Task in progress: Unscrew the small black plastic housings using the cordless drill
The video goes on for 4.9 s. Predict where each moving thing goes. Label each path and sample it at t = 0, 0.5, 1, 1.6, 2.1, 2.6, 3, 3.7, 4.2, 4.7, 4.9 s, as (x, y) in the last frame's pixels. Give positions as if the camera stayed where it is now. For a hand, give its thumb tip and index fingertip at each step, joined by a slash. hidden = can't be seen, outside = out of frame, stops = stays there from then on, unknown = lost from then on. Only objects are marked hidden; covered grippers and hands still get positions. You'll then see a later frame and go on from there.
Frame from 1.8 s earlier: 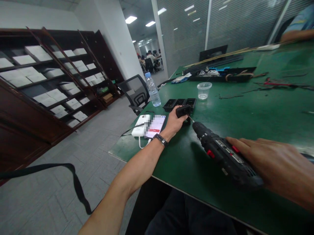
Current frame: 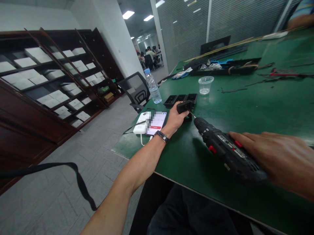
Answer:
black and red cordless drill: (230, 151) (239, 147) (232, 150) (233, 149) (229, 150) (228, 147) (230, 147) (228, 148) (229, 148) stops
right hand: (249, 153)/(235, 149) (258, 153)/(232, 135) (250, 155)/(231, 144) (254, 153)/(232, 141) (251, 149)/(234, 141) (247, 152)/(240, 147) (244, 151)/(242, 147) (248, 153)/(240, 147) (244, 153)/(242, 148) stops

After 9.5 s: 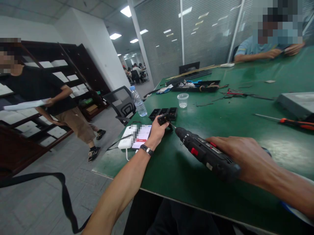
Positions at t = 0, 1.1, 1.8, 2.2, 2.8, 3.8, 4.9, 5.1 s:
black and red cordless drill: hidden (210, 136) (210, 142) (211, 143) (209, 149) stops
small black plastic housing with brass terminals: (164, 120) (179, 129) (171, 123) (171, 125) (175, 133) (178, 125) (177, 125) (176, 126)
left hand: (169, 123)/(165, 118) (175, 134)/(183, 124) (177, 125)/(172, 118) (174, 125)/(173, 120) (177, 132)/(180, 132) (166, 113)/(177, 124) (171, 116)/(178, 121) (170, 116)/(178, 120)

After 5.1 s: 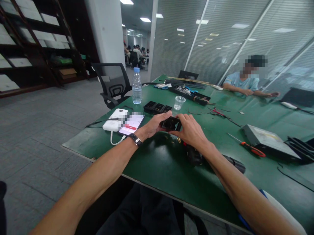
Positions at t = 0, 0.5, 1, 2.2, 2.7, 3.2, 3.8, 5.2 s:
small black plastic housing with brass terminals: (171, 123) (169, 121) (169, 122) (172, 123) (171, 125) (172, 125) (171, 123) (179, 113)
left hand: (173, 113)/(175, 119) (169, 116)/(171, 114) (168, 117)/(170, 115) (177, 121)/(175, 115) (166, 108)/(169, 117) (170, 112)/(172, 121) (169, 111)/(172, 122) (174, 119)/(169, 118)
right hand: (170, 132)/(174, 120) (176, 121)/(175, 118) (175, 121)/(174, 119) (175, 130)/(176, 124) (174, 131)/(174, 125) (174, 131)/(177, 129) (175, 129)/(175, 126) unknown

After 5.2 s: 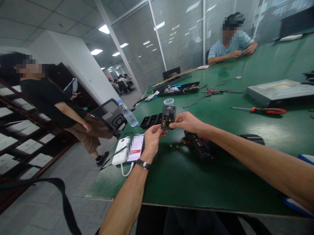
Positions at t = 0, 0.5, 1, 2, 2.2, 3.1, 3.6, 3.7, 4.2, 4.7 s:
black and red cordless drill: (198, 146) (198, 146) (198, 146) (198, 146) (198, 146) (198, 146) (198, 146) (198, 146) (199, 143) (194, 133)
small black plastic housing with brass terminals: (168, 117) (168, 117) (167, 117) (165, 119) (164, 119) (169, 135) (158, 130) stops
left hand: (166, 126)/(163, 126) (164, 126)/(161, 126) (164, 127)/(161, 126) (157, 122)/(164, 126) (156, 121)/(165, 126) (165, 126)/(171, 128) (159, 124)/(159, 124) (155, 123)/(157, 125) (158, 123)/(156, 124) (161, 126)/(159, 124)

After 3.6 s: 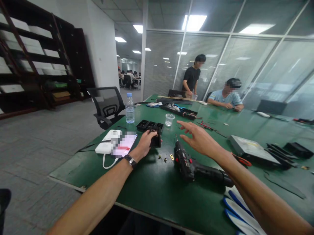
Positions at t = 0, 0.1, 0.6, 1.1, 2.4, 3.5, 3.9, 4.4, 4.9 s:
black and red cordless drill: (185, 162) (185, 162) (185, 164) (186, 153) (186, 159) (185, 160) (184, 160) (186, 160) hidden
right hand: (182, 136)/(177, 123) (190, 149)/(182, 133) (202, 178)/(188, 154) (198, 162)/(188, 145) (186, 167)/(180, 155) (187, 168)/(182, 161) (188, 169)/(181, 160) (189, 169)/(183, 162) unknown

